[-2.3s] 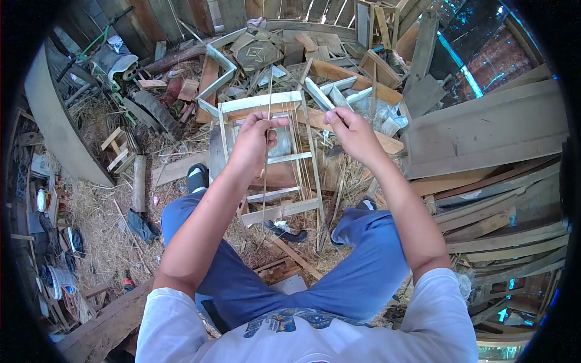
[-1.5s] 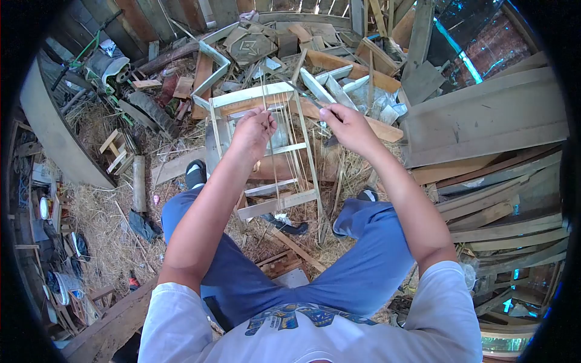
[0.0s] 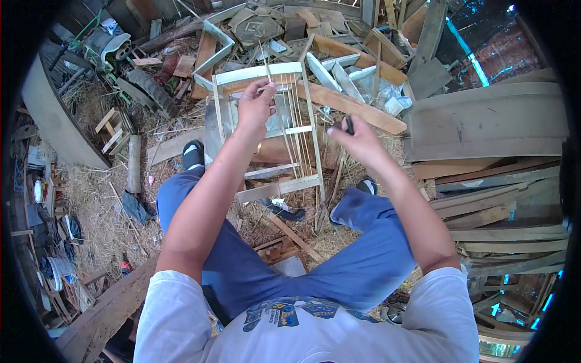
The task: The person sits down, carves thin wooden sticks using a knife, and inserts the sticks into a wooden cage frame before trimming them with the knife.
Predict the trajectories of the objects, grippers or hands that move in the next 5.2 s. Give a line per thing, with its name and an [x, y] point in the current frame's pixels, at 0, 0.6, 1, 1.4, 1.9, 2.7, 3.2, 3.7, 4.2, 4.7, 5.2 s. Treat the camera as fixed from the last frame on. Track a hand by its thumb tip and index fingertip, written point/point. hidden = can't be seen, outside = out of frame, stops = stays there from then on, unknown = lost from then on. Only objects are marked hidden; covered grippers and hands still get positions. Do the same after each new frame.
knife with black handle: [349, 122] [322, 153] [318, 152] [318, 152] [318, 150] [317, 149] [317, 150] [317, 149] [316, 147] [333, 100] [310, 78]
left hand: [274, 84]/[272, 84] [277, 87]/[276, 84] [280, 89]/[278, 86] [281, 89]/[278, 85] [280, 89]/[278, 86] [281, 89]/[272, 83] [284, 90]/[275, 77] [283, 88]/[278, 91] stops
right hand: [329, 132]/[342, 132] [303, 178]/[321, 157] [301, 184]/[318, 161] [299, 185]/[318, 160] [298, 184]/[317, 159] [298, 184]/[319, 158] [298, 184]/[319, 159] [298, 184]/[319, 157] [297, 183]/[318, 153] [322, 112]/[335, 108] [321, 83]/[321, 80]

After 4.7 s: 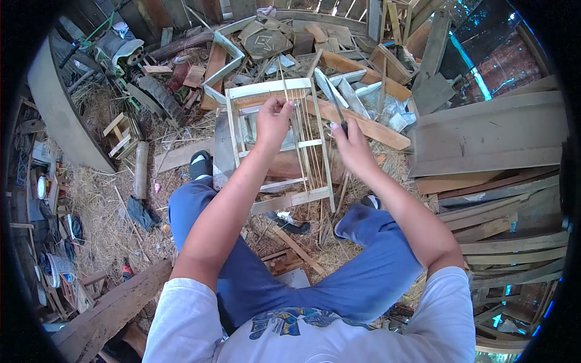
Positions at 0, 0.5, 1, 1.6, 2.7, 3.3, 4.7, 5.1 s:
thin wooden stick: [292, 124] [293, 123] [293, 127] [294, 126] [294, 126] [283, 127] [285, 134] [290, 137]
knife with black handle: [341, 118] [321, 96] [323, 91] [326, 91] [326, 89] [314, 91] [305, 105] [312, 110]
left hand: [292, 102]/[290, 107] [293, 103]/[290, 107] [292, 104]/[291, 108] [293, 104]/[290, 108] [293, 104]/[290, 108] [291, 111]/[287, 117] [295, 116]/[298, 113] [300, 123]/[301, 131]
right hand: [331, 129]/[344, 125] [331, 101]/[330, 98] [329, 94]/[330, 92] [329, 94]/[331, 92] [332, 93]/[332, 90] [323, 97]/[322, 92] [307, 113]/[319, 116] [307, 116]/[325, 113]

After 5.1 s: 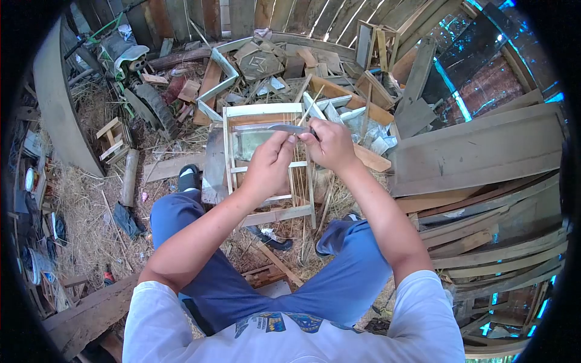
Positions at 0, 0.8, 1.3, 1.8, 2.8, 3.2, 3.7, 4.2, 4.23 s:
thin wooden stick: [282, 152] [268, 161] [265, 151] [270, 152] [271, 152] [271, 155] [278, 151] [274, 156] [275, 156]
left hand: [292, 140]/[292, 147] [284, 129]/[288, 137] [280, 124]/[285, 134] [285, 132]/[288, 139] [288, 135]/[289, 139] [288, 141]/[286, 141] [292, 140]/[292, 148] stops
right hand: [298, 134]/[313, 133] [300, 127]/[312, 142] [303, 131]/[314, 139] [298, 132]/[311, 138] [296, 132]/[310, 139] [292, 136]/[306, 142] [301, 129]/[322, 136] [302, 132]/[305, 147] [301, 133]/[304, 145]

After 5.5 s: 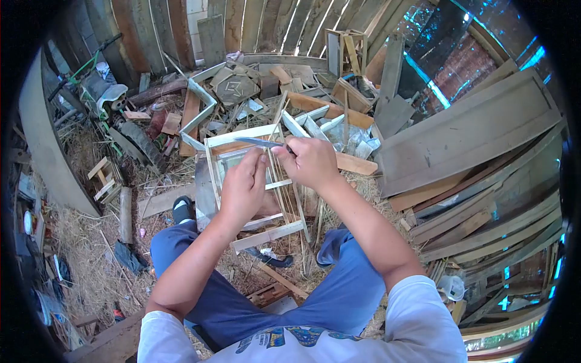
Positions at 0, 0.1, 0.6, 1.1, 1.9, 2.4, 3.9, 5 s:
thin wooden stick: [257, 174] [258, 175] [256, 181] [259, 177] [259, 175] [260, 186] [258, 179] [263, 181]
knife with black handle: [275, 145] [279, 144] [283, 148] [281, 149] [277, 149] [288, 153] [276, 151] [284, 150]
left hand: [265, 159]/[264, 159] [266, 158]/[264, 160] [262, 155]/[272, 168] [269, 154]/[277, 166] [269, 158]/[274, 166] [271, 160]/[274, 173] [270, 158]/[276, 167] [272, 160]/[277, 172]
right hand: [274, 151]/[293, 155] [277, 147]/[296, 152] [280, 153]/[298, 166] [281, 155]/[294, 164] [275, 157]/[294, 161] [283, 154]/[303, 171] [280, 158]/[287, 161] [289, 156]/[307, 157]

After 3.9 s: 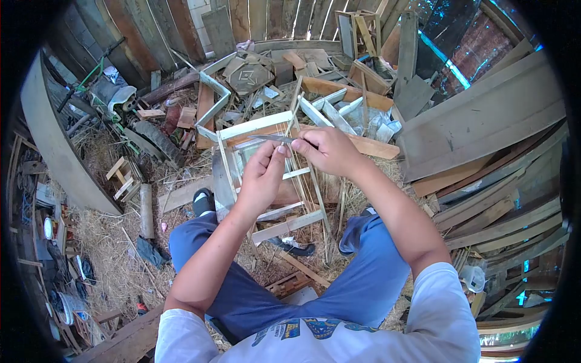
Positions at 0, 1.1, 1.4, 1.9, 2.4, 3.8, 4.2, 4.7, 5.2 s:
knife with black handle: [290, 140] [296, 139] [305, 147] [292, 145] [286, 147] [287, 144] [296, 144] [291, 147] [292, 147]
left hand: [283, 148]/[289, 157] [283, 151]/[290, 163] [273, 150]/[280, 164] [278, 148]/[282, 161] [282, 154]/[286, 165] [282, 153]/[281, 160] [284, 155]/[286, 164] [285, 156]/[281, 160] [282, 153]/[283, 157]
right hand: [293, 148]/[302, 150] [302, 145]/[322, 145] [301, 146]/[310, 168] [291, 152]/[307, 160] [291, 155]/[309, 161] [290, 151]/[313, 153] [296, 149]/[313, 159] [291, 152]/[297, 161] [292, 152]/[302, 158]

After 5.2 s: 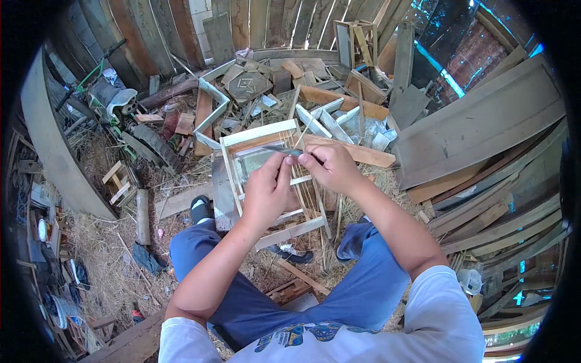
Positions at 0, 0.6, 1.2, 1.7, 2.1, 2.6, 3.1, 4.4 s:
thin wooden stick: [276, 181] [276, 181] [279, 183] [281, 183] [282, 178] [281, 180] [280, 180] [253, 168]
knife with black handle: [298, 154] [295, 155] [295, 153] [318, 148] [301, 156] [297, 156] [295, 156] [326, 136]
left hand: [290, 160]/[290, 164] [290, 163]/[290, 167] [291, 162]/[291, 168] [290, 164]/[296, 176] [291, 163]/[294, 169] [292, 164]/[295, 172] [292, 164]/[289, 171] [276, 159]/[275, 156]
right hand: [298, 160]/[307, 165] [297, 161]/[310, 166] [298, 158]/[317, 159] [315, 149]/[326, 170] [302, 162]/[313, 168] [299, 163]/[310, 165] [298, 162]/[315, 166] [311, 143]/[322, 133]

